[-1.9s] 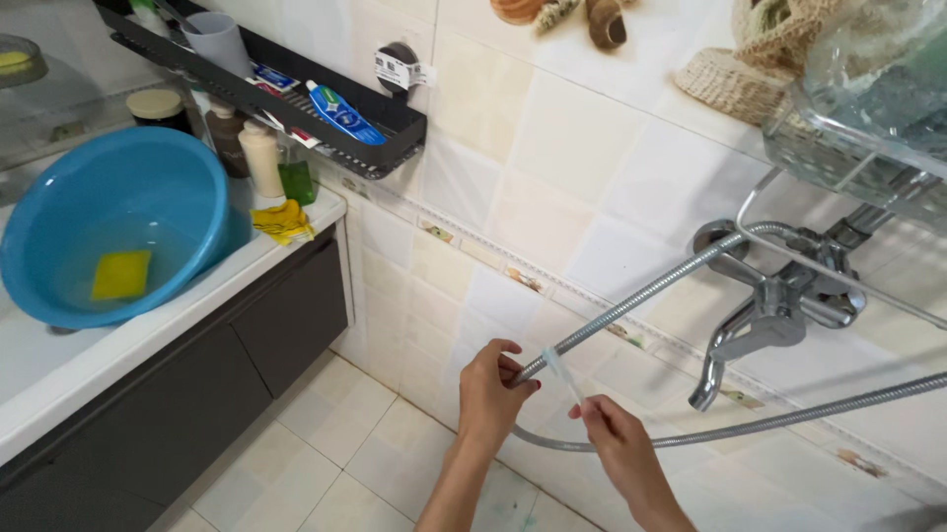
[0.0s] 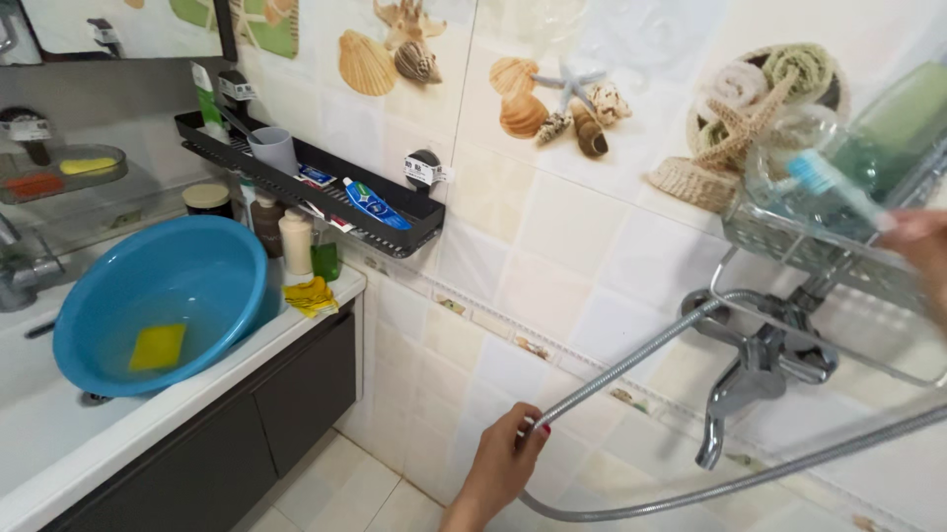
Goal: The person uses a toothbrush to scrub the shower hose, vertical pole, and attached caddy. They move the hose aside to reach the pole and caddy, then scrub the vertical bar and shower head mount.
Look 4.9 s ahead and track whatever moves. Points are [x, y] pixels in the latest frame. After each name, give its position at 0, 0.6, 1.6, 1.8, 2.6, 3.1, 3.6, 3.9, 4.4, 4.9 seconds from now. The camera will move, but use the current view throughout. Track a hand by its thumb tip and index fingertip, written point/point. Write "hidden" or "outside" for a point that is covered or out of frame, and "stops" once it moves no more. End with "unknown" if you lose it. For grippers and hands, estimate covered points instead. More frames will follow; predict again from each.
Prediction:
white toothbrush with blue bristles: hidden [627, 402] [753, 400] [759, 401] [777, 378] [772, 354] [761, 369] [764, 377] [729, 410] [742, 414]
flexible metal shower hose: [621, 513] outside outside outside outside outside outside outside outside outside
left hand: [543, 431]/[539, 425] [553, 407]/[555, 405] [726, 324]/[739, 331] [749, 320]/[762, 330] [752, 314]/[768, 329] [740, 314]/[762, 329] [738, 312]/[762, 328] [732, 322]/[754, 338] [715, 329]/[738, 340] [704, 356]/[725, 365]

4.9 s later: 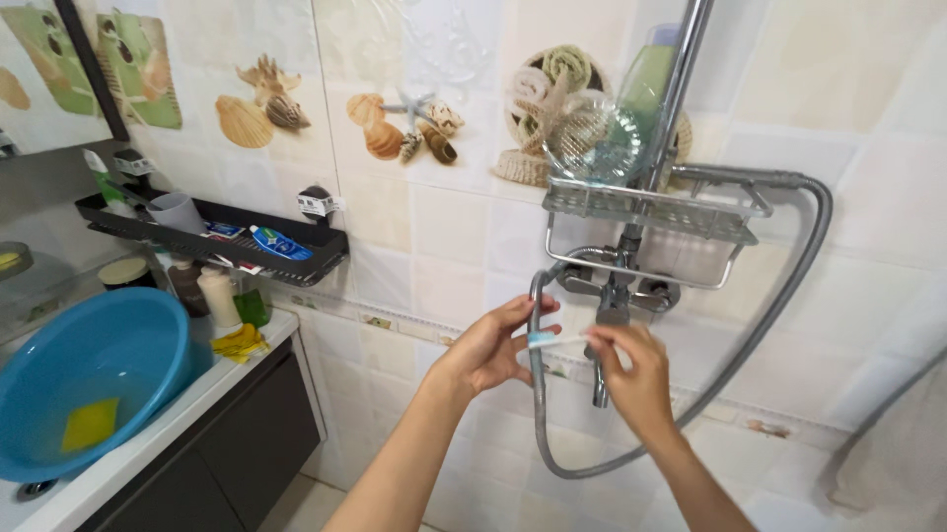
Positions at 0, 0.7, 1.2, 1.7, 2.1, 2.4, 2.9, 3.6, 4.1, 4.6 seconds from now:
white toothbrush with blue bristles: [573, 340] [582, 361] [580, 308] [587, 313] [571, 309] [577, 306] [549, 301] [604, 172] [748, 95] [869, 179]
flexible metal shower hose: [633, 457] [660, 455] [588, 401] [584, 407] [573, 395] [573, 383] [665, 407] [714, 393] [747, 346] [747, 346]
left hand: [527, 299]/[547, 303] [507, 302]/[525, 301] [456, 314]/[473, 318] [438, 310]/[456, 314] [434, 308]/[452, 314] [429, 308]/[448, 314] [460, 372]/[465, 370] [510, 387]/[510, 380] [571, 383]/[567, 371] [658, 363]/[647, 344]
right hand: [591, 344]/[591, 334] [586, 376]/[586, 364] [565, 330]/[575, 324] [573, 329]/[576, 325] [564, 321]/[568, 318] [560, 321]/[565, 317] [551, 322]/[553, 312] [638, 159]/[624, 161] [777, 103]/[766, 96] [886, 197]/[882, 179]

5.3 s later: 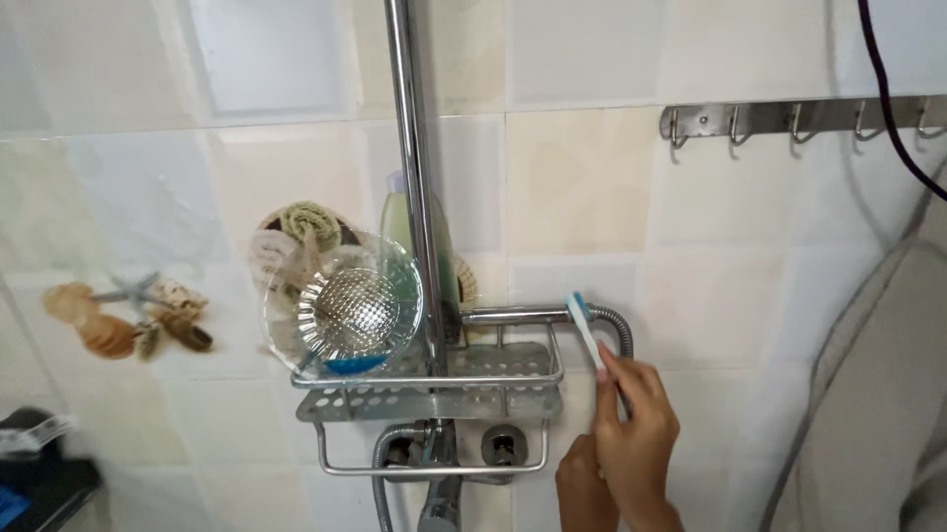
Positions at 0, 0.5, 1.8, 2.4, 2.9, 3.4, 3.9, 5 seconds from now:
white toothbrush with blue bristles: [590, 343] [581, 343] [568, 301] [641, 360] [642, 393] [645, 390] [643, 400] [629, 389]
flexible metal shower hose: [623, 340] [632, 343] [614, 397] [608, 419] [603, 436] [600, 442] stops
left hand: [618, 456]/[608, 448] [602, 450]/[595, 433] [616, 446]/[603, 435] [613, 462]/[605, 450] [611, 472]/[605, 461] [614, 476]/[609, 473] [611, 483]/[606, 478] [607, 482]/[599, 474]
right hand: [604, 370]/[602, 344] [591, 367]/[595, 342] [595, 310]/[585, 301] [660, 356]/[652, 349] [671, 394]/[662, 386] [668, 392]/[662, 390] [666, 403]/[659, 405] [651, 397]/[648, 402]

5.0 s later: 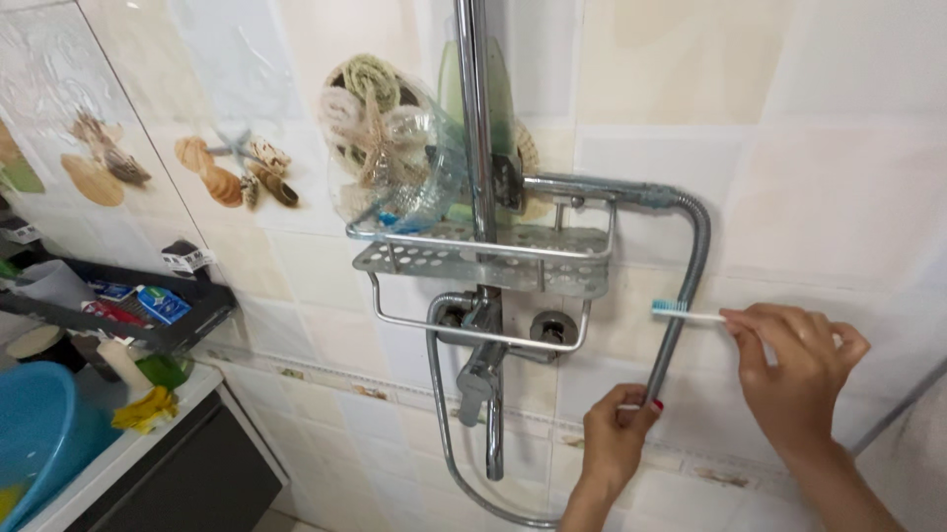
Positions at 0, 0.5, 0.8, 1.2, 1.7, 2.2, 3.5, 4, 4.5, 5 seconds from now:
white toothbrush with blue bristles: [707, 316] [722, 283] [716, 355] [720, 358] [703, 385] [693, 415] [751, 284] [762, 249] [766, 235] [717, 225]
flexible metal shower hose: [660, 369] [671, 372] [668, 382] [669, 382] [669, 357] [664, 376] [668, 385] [667, 387] [672, 381] [676, 372]
left hand: [657, 406]/[652, 397] [665, 416]/[660, 406] [672, 418]/[658, 411] [676, 422]/[657, 414] [664, 415]/[659, 407] [664, 425]/[653, 407] [649, 434]/[665, 437] [649, 436]/[663, 438] [648, 430]/[662, 435] [652, 423]/[666, 430]
right hand: [734, 329]/[729, 335] [751, 292]/[747, 298] [745, 358]/[744, 356] [743, 370]/[742, 365] [724, 393]/[722, 388] [717, 420]/[713, 413] [769, 299]/[773, 293] [784, 261]/[785, 256] [782, 234]/[786, 225] [741, 231]/[735, 222]

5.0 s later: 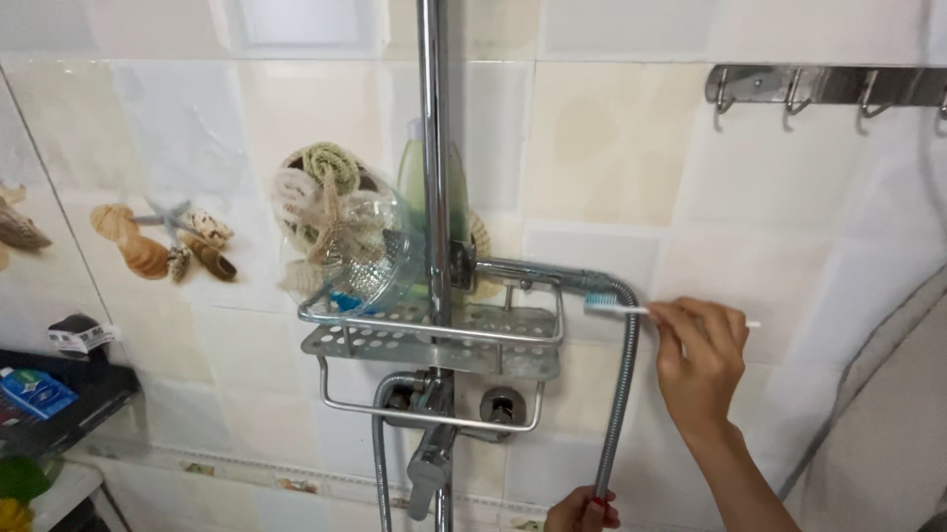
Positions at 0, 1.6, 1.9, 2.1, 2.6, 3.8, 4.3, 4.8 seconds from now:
white toothbrush with blue bristles: [639, 310] [622, 314] [644, 304] [584, 272] [329, 295] [407, 14] outside outside
right hand: [658, 316]/[653, 308] [643, 319]/[640, 310] [665, 315]/[668, 308] [614, 285]/[619, 268] [354, 280]/[360, 275] [434, 15]/[447, 5] outside outside

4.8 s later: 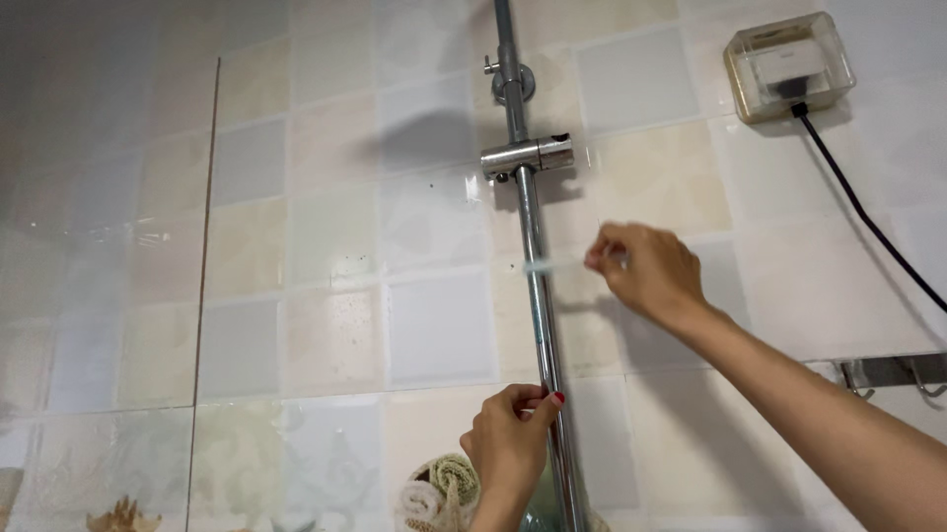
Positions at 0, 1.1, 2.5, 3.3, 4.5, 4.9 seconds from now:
white toothbrush with blue bristles: [567, 263] [567, 277] [555, 230] [552, 210] [555, 290] [562, 303]
left hand: [555, 399]/[540, 404] [553, 394]/[540, 399] [552, 386]/[535, 389] [555, 382]/[535, 387] [544, 378]/[524, 381] [549, 383]/[526, 386]
right hand: [589, 266]/[596, 270] [592, 284]/[603, 290] [579, 238]/[584, 244] [573, 216]/[579, 220] [575, 290]/[580, 295] [579, 304]/[581, 309]

